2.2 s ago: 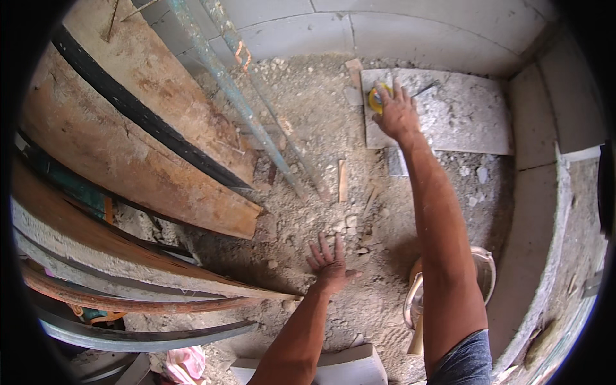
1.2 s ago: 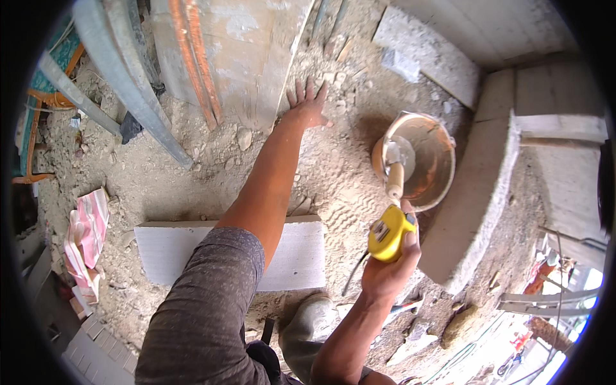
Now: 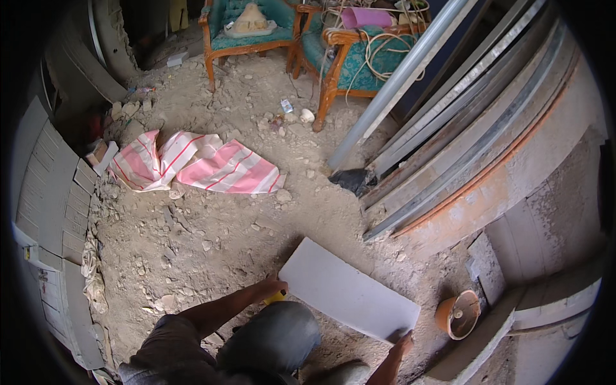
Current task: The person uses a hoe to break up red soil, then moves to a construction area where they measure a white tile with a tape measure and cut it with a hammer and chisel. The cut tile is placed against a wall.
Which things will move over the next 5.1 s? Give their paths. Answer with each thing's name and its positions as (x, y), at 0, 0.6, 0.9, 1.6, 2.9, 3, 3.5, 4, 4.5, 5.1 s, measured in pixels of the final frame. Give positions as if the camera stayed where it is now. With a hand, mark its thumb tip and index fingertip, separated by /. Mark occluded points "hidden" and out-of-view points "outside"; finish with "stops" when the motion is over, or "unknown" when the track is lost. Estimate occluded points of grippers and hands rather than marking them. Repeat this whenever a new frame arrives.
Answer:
yellow tape measure: (274, 296) hidden hidden (219, 255) (264, 242) (263, 242) (268, 241) (269, 243) (266, 240) (243, 264)
white rectangular concrete block: (348, 292) (334, 291) stops
left hand: (279, 292)/(279, 287) (291, 271)/(291, 257) (289, 265)/(289, 256) (241, 256)/(241, 255) (289, 243)/(283, 246) (289, 244)/(283, 246) (293, 243)/(285, 246) (291, 242)/(285, 246) (286, 239)/(278, 242) (261, 265)/(256, 267)
right hand: (403, 333)/(397, 335) (282, 273)/(278, 270) (285, 272)/(282, 270) (352, 290)/(357, 290) (377, 302)/(377, 299) (377, 302)/(377, 299) (361, 288)/(362, 288) (359, 289)/(359, 288) (352, 282)/(353, 281) (333, 315)/(333, 314)

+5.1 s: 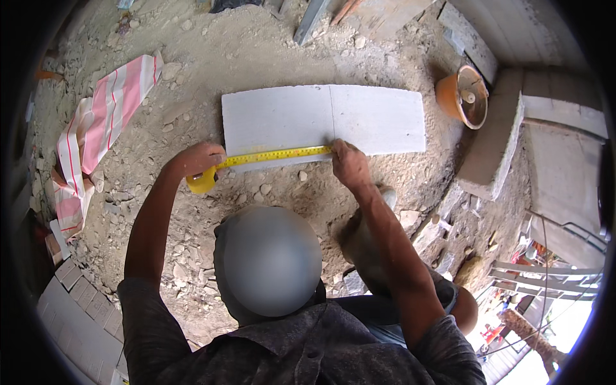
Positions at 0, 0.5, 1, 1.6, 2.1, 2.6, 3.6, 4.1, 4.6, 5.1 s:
yellow tape measure: (201, 179) (199, 206) (171, 133) hidden hidden hidden (172, 154) stops
trowel with wooden handle: (468, 96) (468, 96) (463, 75) (494, 103) (478, 137) (467, 132) (367, 119) (352, 101) (349, 110) (344, 97)
left hand: (222, 158)/(220, 163) (215, 173)/(219, 172) (173, 114)/(162, 97) (423, 62)/(410, 60) (432, 60)/(425, 67) (431, 55)/(423, 63) (254, 111)/(236, 93) (271, 131)/(252, 107) (274, 135)/(254, 111) (263, 142)/(242, 119)
right hand: (335, 150)/(335, 149) (310, 149)/(319, 121) (450, 68)/(459, 81) (481, 127)/(473, 128) (455, 159)/(447, 159) (443, 161)/(449, 153) (373, 161)/(381, 148) (354, 129)/(365, 126) (354, 140)/(366, 135) (349, 138)/(362, 130)

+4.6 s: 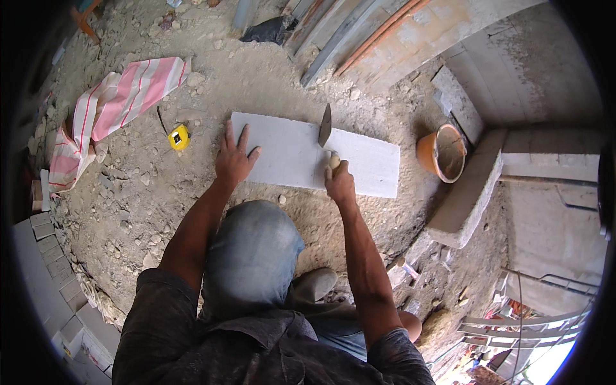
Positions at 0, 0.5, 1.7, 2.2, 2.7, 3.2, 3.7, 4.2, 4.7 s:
white rectangular concrete block: (314, 155) (314, 155) (314, 155) (314, 155) (314, 155) (314, 155) (314, 155) (307, 154) (318, 136)
trowel with wooden handle: (327, 138) (324, 123) (385, 132) (321, 174) (325, 173) (322, 156) (333, 103) (342, 118) (393, 180)
left hand: (258, 151)/(246, 125) (247, 154)/(234, 130) (251, 136)/(237, 110) (256, 137)/(245, 111) unknown
right hand: (328, 168)/(340, 166) (323, 163)/(336, 159) (344, 177)/(364, 168) (324, 210)/(335, 207) (326, 214)/(340, 209) (325, 186)/(339, 185) (331, 145)/(345, 143) (329, 157)/(334, 162) (357, 195)/(355, 199)

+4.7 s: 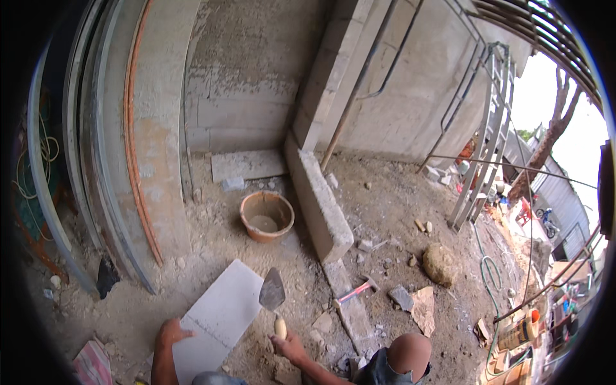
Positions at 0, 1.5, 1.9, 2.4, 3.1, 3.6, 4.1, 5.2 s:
white rectangular concrete block: (218, 322) (197, 376) (194, 375) (192, 373) (192, 380) (198, 378) (199, 369) (192, 375)
trowel with wooden handle: (274, 299) (255, 305) (221, 348) (213, 337) (276, 309) (251, 308) (224, 340) (218, 347)
left hand: (196, 336)/(189, 320) (200, 381)/(174, 357) (203, 378)/(178, 354) (201, 374)/(176, 351) (200, 379)/(176, 356) (205, 381)/(179, 357) (203, 371)/(178, 346) (197, 377)/(172, 352)
right hand: (269, 335)/(274, 337) (251, 374)/(255, 354) (253, 367)/(259, 356) (247, 360)/(252, 347) (244, 362)/(250, 345) (238, 357)/(245, 344) (258, 366)/(262, 355) (252, 367)/(260, 356)

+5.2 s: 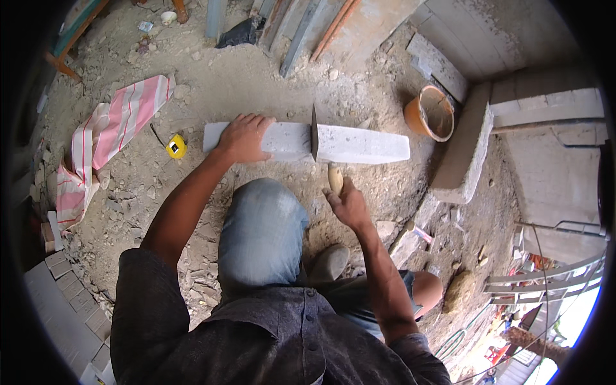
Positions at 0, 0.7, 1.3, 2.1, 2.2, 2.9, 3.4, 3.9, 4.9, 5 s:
white rectangular concrete block: (307, 141) (307, 141) (305, 135) (316, 154) (309, 162) (316, 172) (330, 140) (307, 146) (296, 153) (295, 141)
trowel with wooden handle: (320, 147) (316, 131) (447, 91) (324, 145) (355, 122) (401, 150) (428, 163) (344, 109) (331, 121) (390, 78)
left hand: (266, 154)/(269, 117) (267, 156)/(271, 120) (265, 150)/(269, 113) (270, 162)/(275, 126) (260, 168)/(262, 132) (215, 135)/(216, 138) (198, 133)/(206, 122) (265, 164)/(265, 125) (275, 160)/(276, 121) (271, 153)/(272, 114)
right hand: (326, 190)/(341, 188) (328, 185)/(346, 170) (387, 138)/(395, 139) (329, 189)/(340, 188) (338, 177)/(345, 178) (387, 171)/(386, 173) (399, 177)/(398, 178) (339, 170)/(353, 158) (339, 170)/(355, 164) (352, 147)/(371, 144)

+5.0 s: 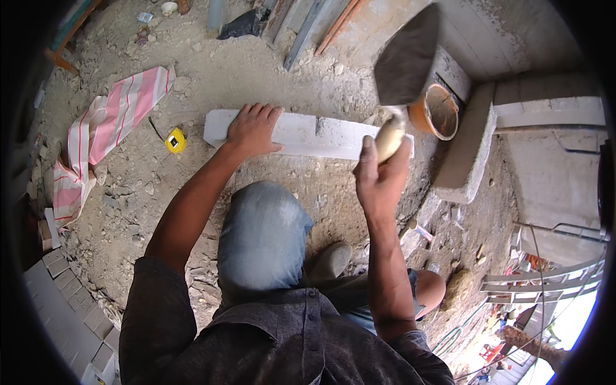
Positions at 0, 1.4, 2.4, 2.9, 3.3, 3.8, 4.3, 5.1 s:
white rectangular concrete block: (310, 135) (311, 145) (316, 123) (310, 115) stops
trowel with wooden handle: (404, 73) (522, 157) (344, 154) (319, 111) (328, 98) (327, 133) (319, 133) (463, 128)
left hand: (277, 147)/(278, 106) (276, 151)/(277, 110) (277, 122)/(275, 97) (242, 142)/(222, 130) (239, 128)/(222, 120) (243, 144)/(228, 135) (241, 132)/(227, 124) (240, 136)/(225, 128)
right hand: (364, 142)/(383, 140) (412, 162)/(427, 156) (341, 192)/(351, 192) (327, 137)/(340, 138) (336, 137)/(349, 134) (332, 170)/(347, 167) (331, 172)/(340, 169) (366, 123)/(379, 125)

